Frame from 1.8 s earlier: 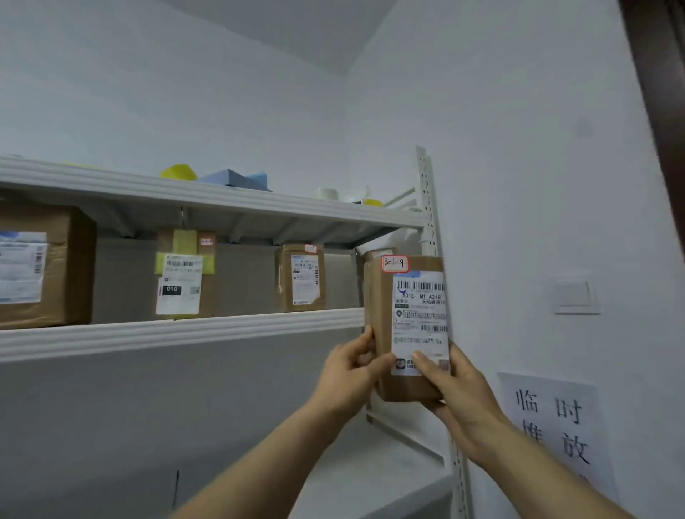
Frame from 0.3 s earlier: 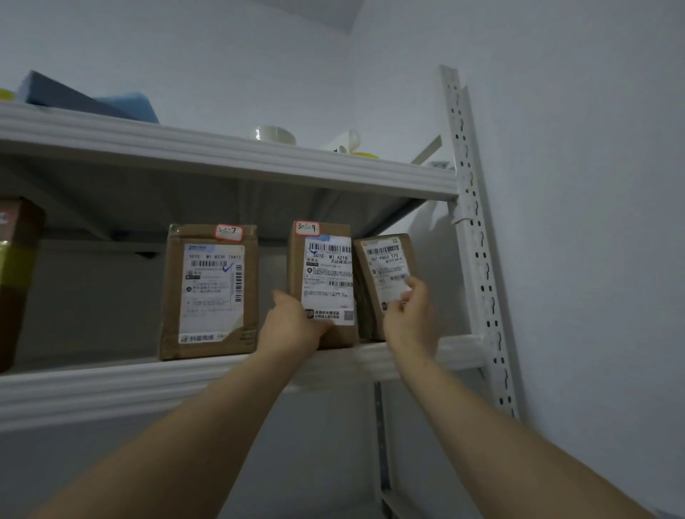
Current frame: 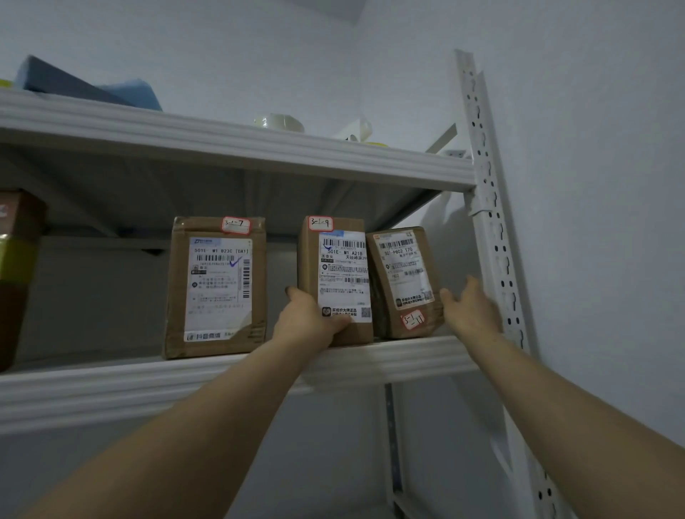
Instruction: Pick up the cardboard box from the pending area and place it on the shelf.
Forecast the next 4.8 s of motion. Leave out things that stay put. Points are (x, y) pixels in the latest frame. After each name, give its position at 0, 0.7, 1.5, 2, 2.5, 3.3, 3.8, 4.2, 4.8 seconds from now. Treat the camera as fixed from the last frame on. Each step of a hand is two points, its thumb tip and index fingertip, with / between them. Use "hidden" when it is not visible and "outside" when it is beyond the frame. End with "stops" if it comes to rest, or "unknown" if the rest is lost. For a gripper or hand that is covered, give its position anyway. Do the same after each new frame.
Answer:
dented cardboard box tagged 5-1-11: (405, 281) (427, 278) (426, 285) (426, 285) hidden hidden hidden hidden hidden
left hand: (346, 317)/(307, 299) (347, 315)/(314, 303) (348, 370)/(295, 315) outside unknown
right hand: (444, 288)/(469, 277) (448, 303)/(458, 303) (462, 346)/(492, 327) outside unknown

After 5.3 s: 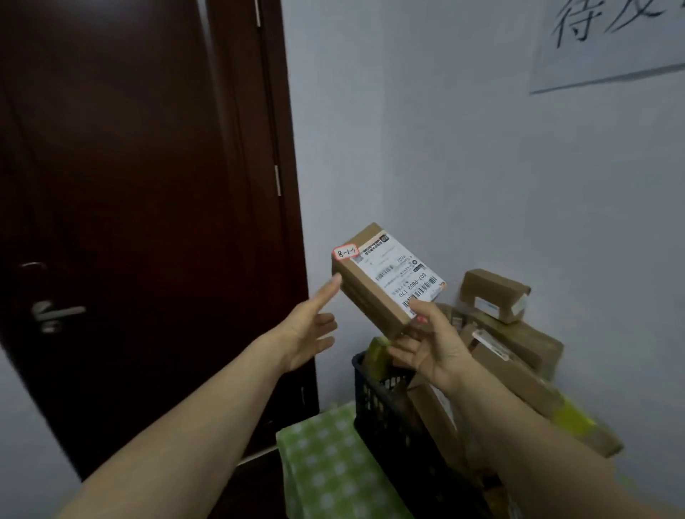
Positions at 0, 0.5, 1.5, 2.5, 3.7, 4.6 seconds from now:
small cardboard box tagged 5-1-8: (387, 279) (275, 302) (236, 328) (186, 301) outside outside
left hand: (345, 276)/(330, 298) (291, 337)/(286, 315) (234, 300)/(196, 268) (201, 319)/(212, 306) outside outside
right hand: (396, 309)/(400, 300) (314, 318)/(328, 291) (273, 331)/(288, 293) (241, 311)/(242, 289) outside outside

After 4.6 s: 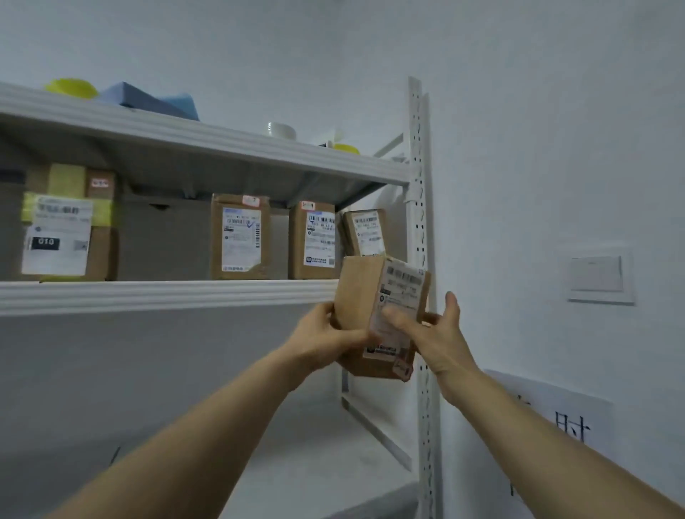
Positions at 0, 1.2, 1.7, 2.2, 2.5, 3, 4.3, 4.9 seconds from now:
dented cardboard box tagged 5-1-11: (365, 233) (365, 233) (365, 233) (365, 233) (365, 233) (365, 233) (380, 246) (379, 247)
small cardboard box tagged 5-1-8: (381, 316) (386, 234) (372, 234) (354, 240) (357, 243) (347, 249) (343, 251) (341, 251)
left hand: (383, 338)/(355, 309) (346, 237)/(327, 197) (328, 235)/(321, 192) (320, 216)/(314, 198) (322, 213)/(314, 200) (351, 210)/(353, 195) (349, 244)/(351, 211) (345, 243)/(346, 212)
right hand: (383, 310)/(432, 282) (391, 219)/(417, 208) (376, 223)/(403, 207) (361, 231)/(375, 213) (356, 231)/(375, 209) (349, 223)/(359, 219) (361, 222)/(385, 206) (363, 212)/(367, 204)

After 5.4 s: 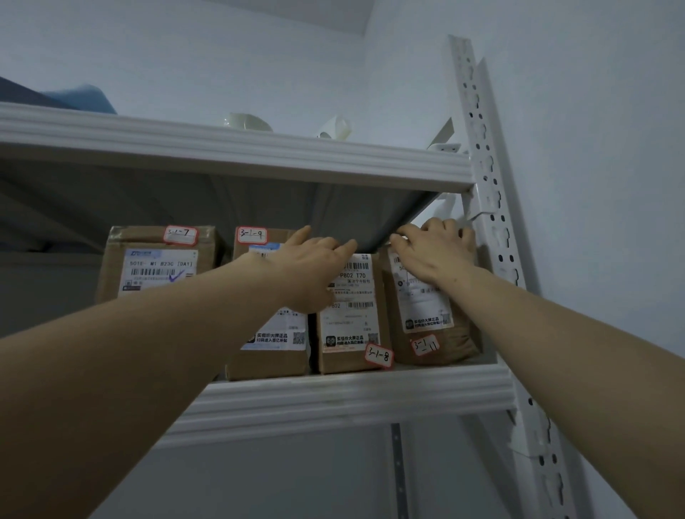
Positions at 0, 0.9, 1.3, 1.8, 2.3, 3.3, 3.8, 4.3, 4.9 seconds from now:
cardboard box with blue-marked label, tagged 5-1-9: (272, 316) (272, 316) (272, 316) (273, 304) (269, 300) (186, 233) (196, 194) (269, 170) (380, 184)
small cardboard box tagged 5-1-8: (352, 311) (345, 314) (346, 314) (345, 313) (348, 313) (288, 316) (262, 331) (242, 316) (267, 313)
left hand: (336, 293)/(358, 232) (138, 307)/(100, 313) (143, 291)/(68, 243) (295, 237)/(292, 200) (321, 235)/(280, 198) (169, 189)/(212, 145) (177, 149)/(196, 106) (255, 141)/(255, 105) (368, 159)/(372, 110)
right hand: (395, 231)/(402, 225) (346, 281)/(393, 256) (363, 311)/(366, 305) (347, 304)/(379, 265) (348, 328)/(378, 299) (296, 338)/(310, 329) (266, 342)/(305, 311) (275, 349)/(273, 316) (392, 253)/(390, 201)

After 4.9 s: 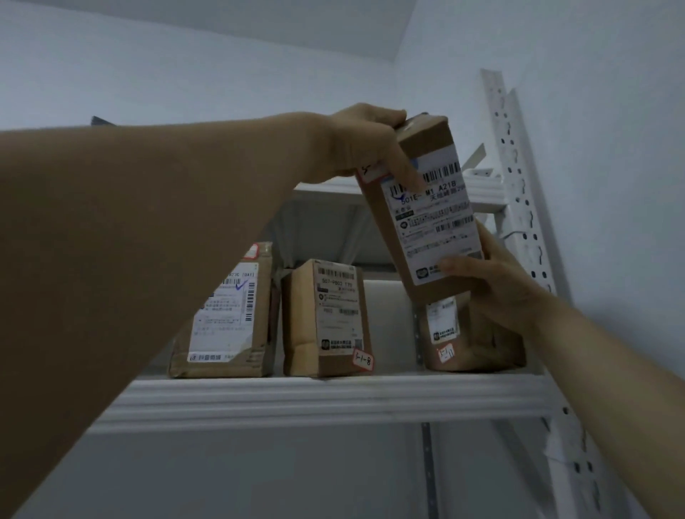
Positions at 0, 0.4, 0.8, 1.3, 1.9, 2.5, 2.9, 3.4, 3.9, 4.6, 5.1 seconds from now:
cardboard box with blue-marked label, tagged 5-1-9: (425, 210) (403, 282) (397, 302) (381, 308) (365, 310) (357, 305) (357, 305) hidden hidden hidden hidden
small cardboard box tagged 5-1-8: (326, 318) (328, 321) (319, 321) (303, 315) (303, 315) (303, 315) (303, 315) hidden hidden hidden hidden
left hand: (418, 192)/(418, 149) (344, 285)/(325, 216) (311, 334)/(320, 245) (216, 307)/(161, 266) (203, 305)/(195, 321) (226, 319)/(177, 267) outside/(338, 488) unknown
right hand: (437, 269)/(431, 223) (409, 318)/(407, 301) (405, 324)/(398, 313) (383, 355)/(375, 342) (366, 358)/(358, 346) (375, 367)/(410, 332) outside unknown

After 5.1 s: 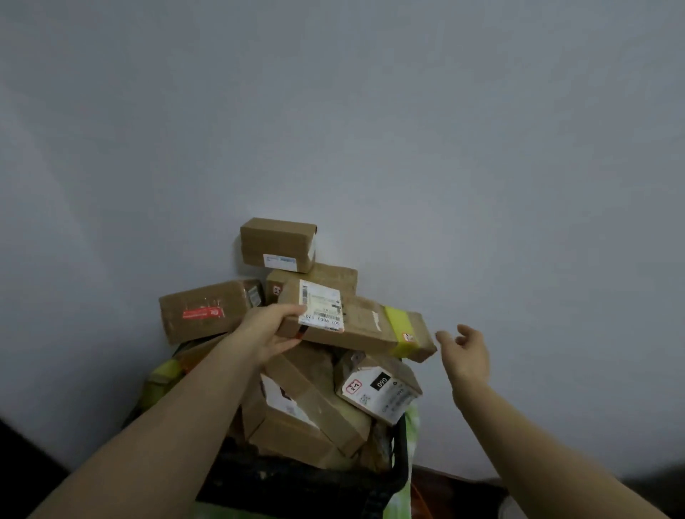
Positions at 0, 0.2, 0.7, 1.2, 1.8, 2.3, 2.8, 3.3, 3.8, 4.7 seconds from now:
long flat cardboard box with yellow tape: (356, 321) (370, 322) (316, 388) hidden hidden hidden hidden hidden hidden hidden
left hand: (308, 313)/(299, 310) (298, 327)/(298, 315) (240, 400)/(221, 377) outside unknown
right hand: (439, 331)/(458, 327) (443, 307)/(440, 320) (361, 336)/(342, 336) (166, 495)/(193, 404) outside outside unknown

